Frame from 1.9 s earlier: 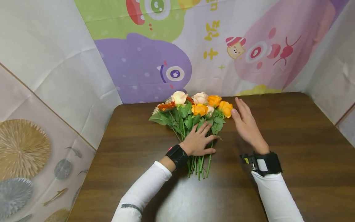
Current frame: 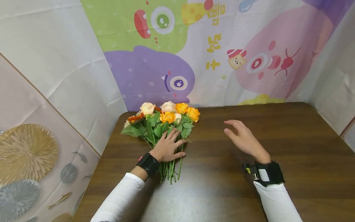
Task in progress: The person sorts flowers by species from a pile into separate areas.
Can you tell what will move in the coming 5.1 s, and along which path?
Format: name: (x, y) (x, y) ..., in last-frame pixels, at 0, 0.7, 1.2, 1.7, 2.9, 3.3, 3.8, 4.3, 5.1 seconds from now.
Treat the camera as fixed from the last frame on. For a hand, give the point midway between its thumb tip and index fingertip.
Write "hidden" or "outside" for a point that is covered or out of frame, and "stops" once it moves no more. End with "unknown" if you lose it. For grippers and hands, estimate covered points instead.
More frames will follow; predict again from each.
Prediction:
bunch of mixed flowers: (161, 131) (152, 131) (145, 131) stops
orange rose with long stem: (186, 133) (178, 132) (171, 132) (171, 132) (193, 117) (201, 115) (206, 116) (241, 106) (250, 117)
orange rose with short stem: (166, 129) (156, 130) (149, 130) stops
large pale pink rose: (167, 127) (158, 127) (151, 127) (153, 125) stops
orange rose with leafy stem: (179, 129) (170, 130) (163, 130) (166, 130) stops
right hand: (221, 125) (222, 125) (221, 126) (219, 127) (198, 138) (200, 136) (209, 132) (239, 122) (248, 129)

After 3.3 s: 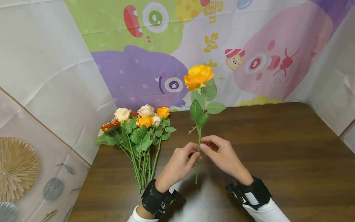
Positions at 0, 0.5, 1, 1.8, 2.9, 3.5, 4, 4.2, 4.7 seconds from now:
orange rose with long stem: (199, 120) (204, 120) (242, 109) (250, 120) (229, 137) stops
left hand: (197, 151) (198, 150) (194, 149) (190, 148) (168, 147) (142, 150) (139, 156) stops
right hand: (197, 143) (207, 138) (238, 126) (248, 133) (229, 146) (225, 139) stops

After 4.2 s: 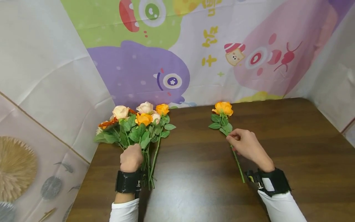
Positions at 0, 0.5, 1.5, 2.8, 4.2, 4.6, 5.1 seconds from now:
orange rose with short stem: (141, 133) (137, 129) (191, 118) (223, 110) (238, 129) stops
left hand: (139, 156) (141, 154) (188, 146) (179, 141) (168, 141) (157, 144) (149, 152)
right hand: (224, 137) (222, 138) (189, 157) (218, 133) (235, 147) (235, 144) (235, 137)

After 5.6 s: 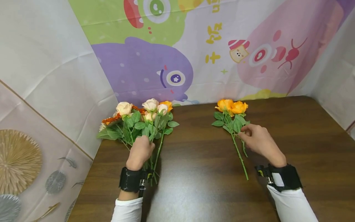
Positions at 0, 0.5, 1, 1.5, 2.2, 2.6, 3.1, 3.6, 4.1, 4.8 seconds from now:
small pale pink rosebud: (156, 126) (162, 116) (181, 124) (192, 120) (215, 123) (212, 127) stops
left hand: (150, 145) (162, 133) (188, 144) (189, 141) (191, 145) (191, 146) (188, 145) (159, 147) (157, 152) (157, 149)
right hand: (234, 131) (219, 137) (191, 154) (196, 149) (214, 140) (212, 142) (212, 141) (207, 137) (207, 136) (211, 133)

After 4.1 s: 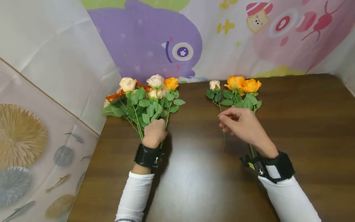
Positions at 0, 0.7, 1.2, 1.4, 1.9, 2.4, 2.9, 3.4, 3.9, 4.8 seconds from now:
large pale pink rose: (155, 105) (155, 105) (157, 104) (157, 105) (165, 102) (198, 96) (215, 102) (230, 105) (231, 116) (229, 116)
left hand: (162, 132) (162, 130) (155, 129) (157, 128) (161, 122) (189, 126) (203, 131) (191, 125) (186, 125) (152, 128)
right hand: (214, 119) (220, 116) (214, 119) (205, 128) (192, 143) (197, 128) (206, 124) (222, 119) (225, 125) (224, 127)

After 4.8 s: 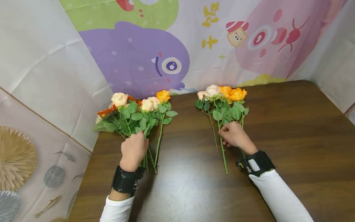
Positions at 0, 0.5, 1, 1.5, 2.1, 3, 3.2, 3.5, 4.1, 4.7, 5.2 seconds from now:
orange rose with leafy stem: (162, 123) (162, 123) (162, 123) (162, 124) (165, 118) (205, 101) (212, 99) (232, 94) (237, 110) (236, 118) (235, 118)
left hand: (145, 139) (148, 145) (155, 150) (155, 150) (156, 146) (188, 153) (191, 153) (190, 152) (190, 153) (190, 154) (182, 150)
right hand: (216, 134) (216, 135) (218, 128) (212, 129) (203, 135) (196, 131) (200, 129) (221, 118) (233, 125) (232, 131) (232, 129)

